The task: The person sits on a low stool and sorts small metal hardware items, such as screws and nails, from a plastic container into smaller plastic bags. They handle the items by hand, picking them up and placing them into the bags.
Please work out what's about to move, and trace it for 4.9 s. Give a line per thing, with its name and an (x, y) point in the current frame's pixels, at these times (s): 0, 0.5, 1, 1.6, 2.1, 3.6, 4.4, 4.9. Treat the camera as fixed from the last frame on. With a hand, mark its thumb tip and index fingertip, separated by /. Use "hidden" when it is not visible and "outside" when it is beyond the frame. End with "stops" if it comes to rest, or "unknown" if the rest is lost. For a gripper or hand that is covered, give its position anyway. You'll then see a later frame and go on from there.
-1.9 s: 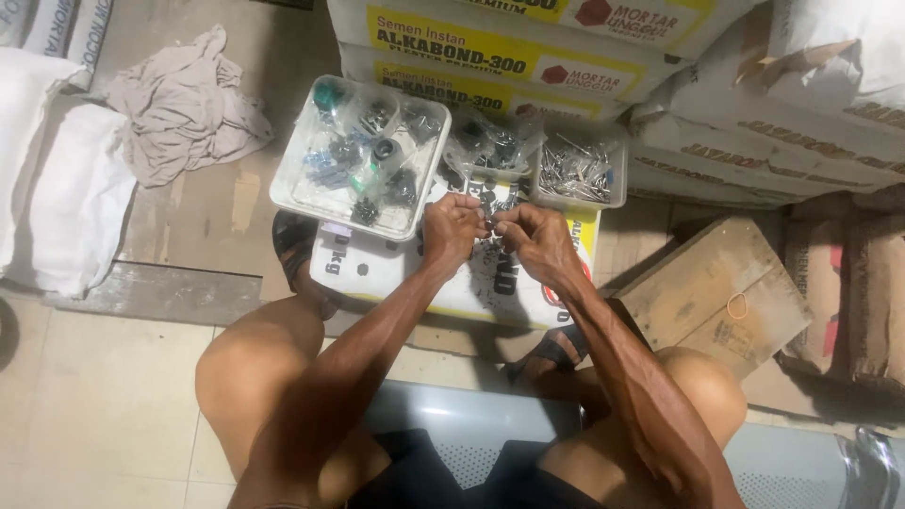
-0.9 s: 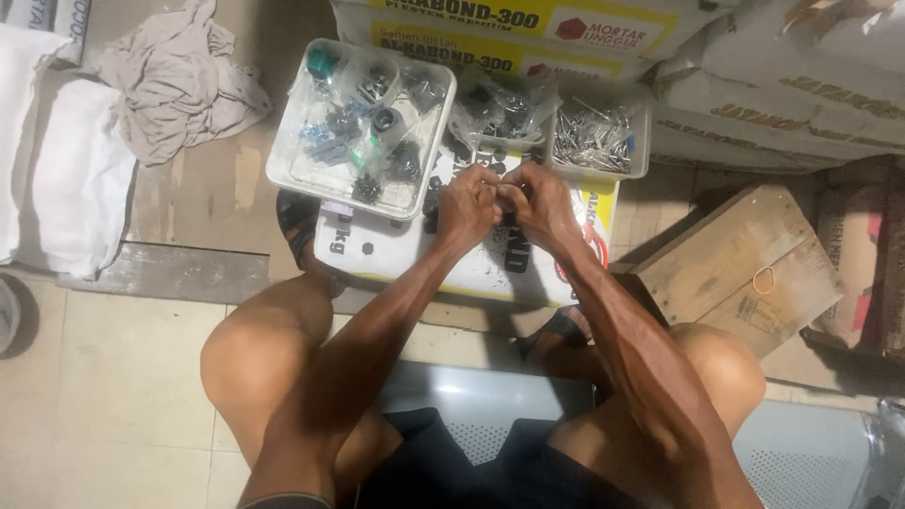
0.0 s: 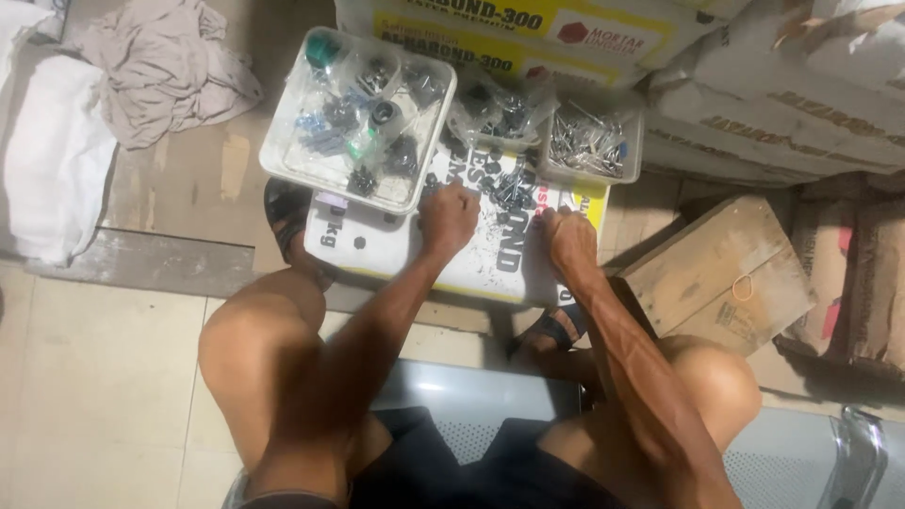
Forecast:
small metal screw: hidden (551, 196) (531, 197) (527, 183) hidden hidden hidden hidden
small metal screw: hidden hidden hidden hidden hidden (600, 207) (528, 184) (522, 182)
left hand: (466, 199)/(463, 208) (505, 181)/(507, 178) (515, 184)/(518, 178) (519, 189)/(527, 186) (468, 210)/(469, 209) (511, 189)/(515, 177) (514, 175)/(511, 168) (508, 173)/(507, 169)
right hand: (547, 217)/(551, 232) (563, 202)/(556, 195) (541, 202)/(536, 200) (534, 185)/(532, 178) (543, 201)/(541, 195) (608, 218)/(607, 204) (544, 191)/(535, 176) (539, 186)/(530, 175)

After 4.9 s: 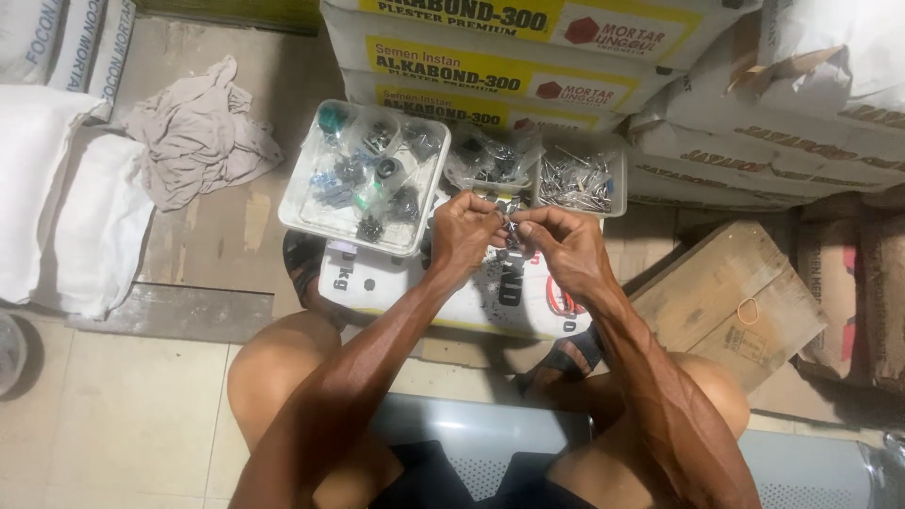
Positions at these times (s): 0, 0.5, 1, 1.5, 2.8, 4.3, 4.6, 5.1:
small metal screw: hidden hidden hidden hidden hidden hidden (529, 241) (533, 220)
left hand: (496, 215)/(495, 211) (500, 224)/(508, 216) (478, 272)/(478, 272) (476, 290)/(481, 274) (514, 213)/(511, 212) (482, 257)/(477, 260) (490, 246)/(492, 238) (519, 232)/(521, 239)
right hand: (523, 225)/(515, 216) (510, 215)/(509, 201) (487, 264)/(488, 260) (513, 248)/(515, 244) (527, 226)/(525, 219) (516, 253)/(529, 250) (532, 252)/(536, 248) (548, 229)/(540, 213)

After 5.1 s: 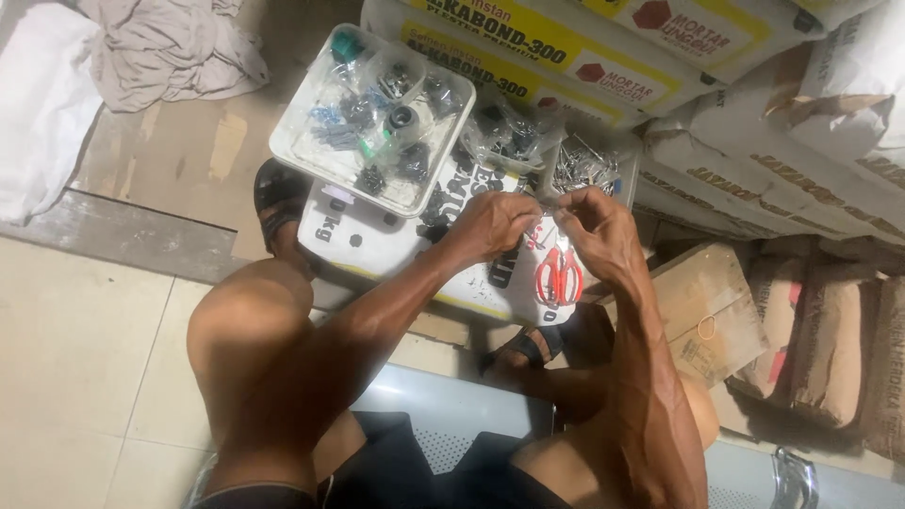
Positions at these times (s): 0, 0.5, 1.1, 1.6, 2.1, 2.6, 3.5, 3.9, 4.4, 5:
small metal screw: (552, 206) (529, 221) (526, 216) hidden hidden hidden hidden hidden hidden hidden
small metal screw: hidden hidden hidden hidden hidden hidden (573, 207) (554, 196) (541, 210) hidden
left hand: (532, 216)/(531, 224) (510, 228)/(508, 240) (519, 210)/(516, 214) (483, 210)/(478, 214) (476, 211)/(472, 213) (492, 220)/(486, 221) (540, 222)/(534, 229) (533, 204)/(532, 213) (534, 199)/(529, 205) (511, 226)/(500, 197)
right hand: (565, 219)/(561, 201) (534, 227)/(531, 221) (528, 224)/(531, 215) (502, 254)/(500, 247) (536, 256)/(536, 251) (517, 237)/(523, 228) (583, 225)/(584, 208) (567, 198)/(563, 192) (540, 215)/(544, 201) (505, 256)/(503, 242)

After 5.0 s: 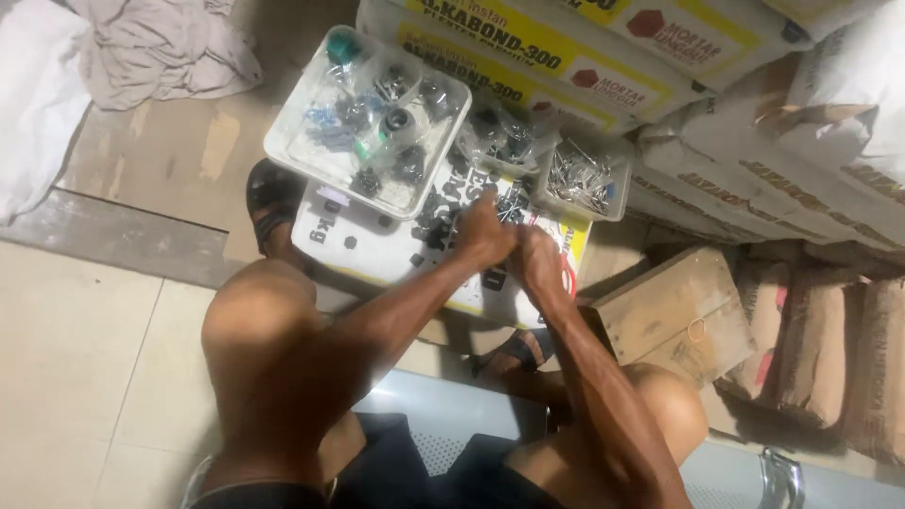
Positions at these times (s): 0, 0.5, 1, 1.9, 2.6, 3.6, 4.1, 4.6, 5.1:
small metal screw: hidden hidden hidden hidden hidden hidden (520, 226) (557, 208) (556, 206)
left hand: (513, 228)/(502, 200) (517, 225)/(512, 203) (550, 211)/(550, 199) (541, 220)/(539, 214) (543, 224)/(544, 221) (478, 207)/(484, 212) (497, 214)/(510, 208) (535, 212)/(534, 218) (546, 213)/(549, 219)
right hand: (505, 258)/(504, 244) (527, 215)/(541, 221) (551, 222)/(554, 232) (567, 206)/(561, 201) (565, 220)/(565, 219) (493, 229)/(491, 225) (524, 231)/(526, 218) (567, 209)/(569, 201) (562, 209)/(566, 201)

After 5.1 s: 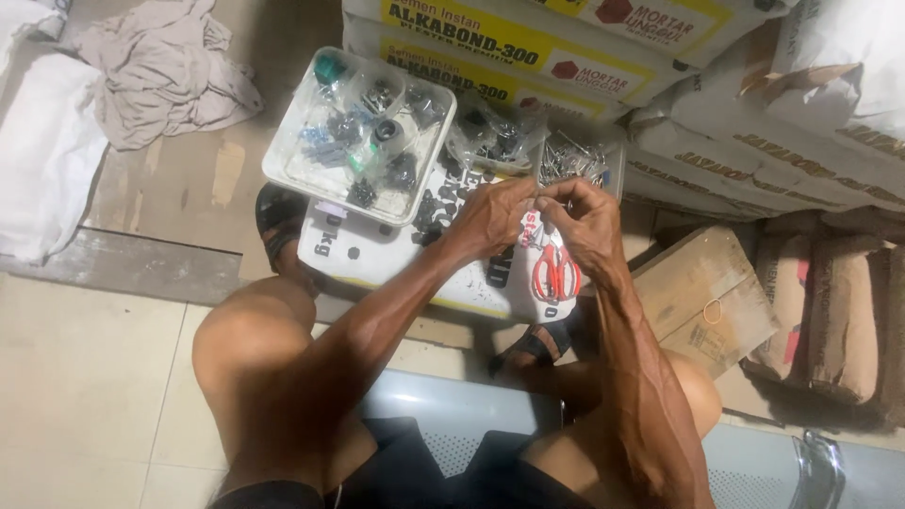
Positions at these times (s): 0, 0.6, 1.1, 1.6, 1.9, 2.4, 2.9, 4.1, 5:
small metal screw: hidden hidden hidden (506, 218) (529, 214) (525, 208) (521, 208) hidden hidden
left hand: (528, 206)/(532, 212) (492, 201)/(493, 197) (477, 215)/(470, 212) (483, 215)/(486, 217) (514, 216)/(519, 216) (507, 216)/(509, 223) (515, 202)/(513, 199) (467, 211)/(466, 218) (518, 216)/(515, 221)
right hand: (543, 200)/(547, 192) (548, 221)/(554, 221) (519, 230)/(519, 225) (500, 231)/(505, 232) (535, 212)/(537, 210) (536, 218)/(532, 210) (520, 213)/(520, 197) (482, 230)/(487, 222) (558, 215)/(561, 202)

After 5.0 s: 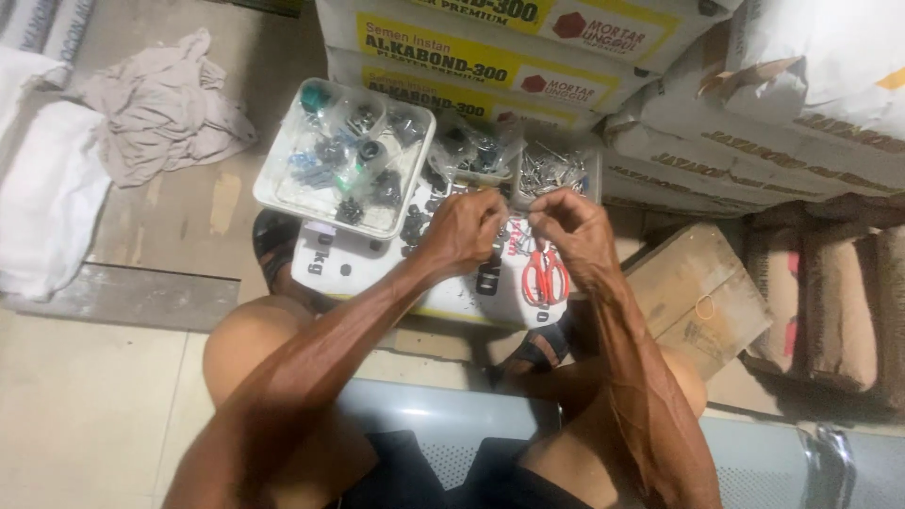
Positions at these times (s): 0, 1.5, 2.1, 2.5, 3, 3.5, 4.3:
left hand: (499, 222)/(497, 227) (470, 207)/(471, 213) (503, 233)/(517, 222) (484, 213)/(487, 211) (485, 217)/(488, 216) (464, 213)/(470, 209) (491, 221)/(504, 221)
right hand: (535, 217)/(537, 205) (501, 237)/(504, 236) (509, 224)/(511, 218) (474, 294)/(470, 277) (483, 252)/(484, 250) (492, 234)/(491, 218) (514, 227)/(509, 216)

